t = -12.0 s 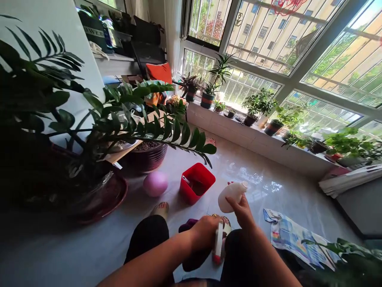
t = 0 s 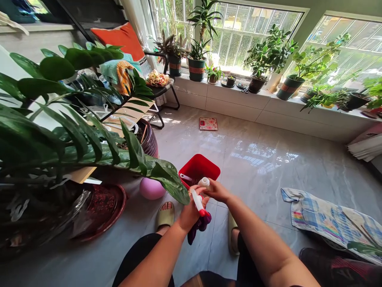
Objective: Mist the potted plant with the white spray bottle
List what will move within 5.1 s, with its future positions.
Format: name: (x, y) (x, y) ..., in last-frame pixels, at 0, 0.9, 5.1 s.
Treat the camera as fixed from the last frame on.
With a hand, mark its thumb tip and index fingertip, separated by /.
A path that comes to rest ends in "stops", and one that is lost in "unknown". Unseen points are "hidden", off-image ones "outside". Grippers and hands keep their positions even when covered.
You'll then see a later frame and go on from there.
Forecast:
red and white trigger spray head: (198, 203) (213, 199) (239, 187)
dark purple cloth: (199, 226) (207, 221) hidden
left hand: (208, 197)/(207, 189) (219, 198)/(219, 187) (224, 204)/(218, 185)
right hand: (203, 194)/(201, 183) (214, 195)/(210, 187) (226, 186)/(230, 176)

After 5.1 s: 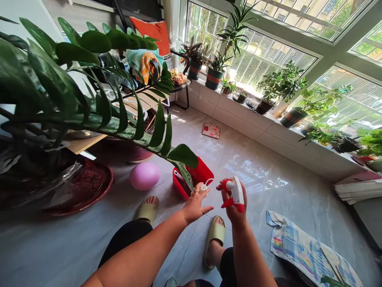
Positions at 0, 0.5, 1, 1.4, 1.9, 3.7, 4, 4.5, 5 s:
white spray bottle body: (202, 194) (203, 196) (200, 195) (200, 193) (208, 197) (214, 204) (214, 195) (207, 187) (210, 189)
red and white trigger spray head: (235, 194) (210, 188) (208, 190) (214, 191) (236, 191) (244, 172) (241, 169) (238, 163) (242, 165)
left hand: (213, 209)/(211, 189) (212, 204)/(213, 196) (204, 204)/(207, 203) (204, 198)/(201, 196) (213, 209)/(215, 195) (208, 196)/(220, 205) (209, 201)/(212, 188) (209, 194)/(200, 185) unknown
right hand: (223, 190)/(228, 182) (205, 193)/(205, 183) (200, 194)/(201, 185) (203, 192)/(202, 187) (217, 194)/(214, 184) (235, 180)/(226, 177) (233, 179)/(223, 174) (232, 174)/(228, 169) (237, 176)/(230, 174)

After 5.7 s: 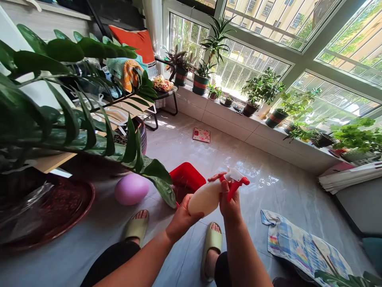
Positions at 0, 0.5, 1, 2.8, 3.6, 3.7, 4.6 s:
white spray bottle body: (205, 199) (208, 211) (204, 201) (209, 213) stops
red and white trigger spray head: (235, 179) (240, 180) (234, 176) (226, 181) (226, 181) (225, 180) (222, 176)
left hand: (204, 212)/(200, 198) (198, 212)/(212, 207) (204, 213)/(199, 197) unknown
right hand: (224, 180)/(218, 178) (227, 186)/(215, 184) (222, 179)/(218, 180) (216, 183)/(216, 171) (215, 181)/(216, 170) (216, 179)/(216, 170) (210, 184)/(209, 184)

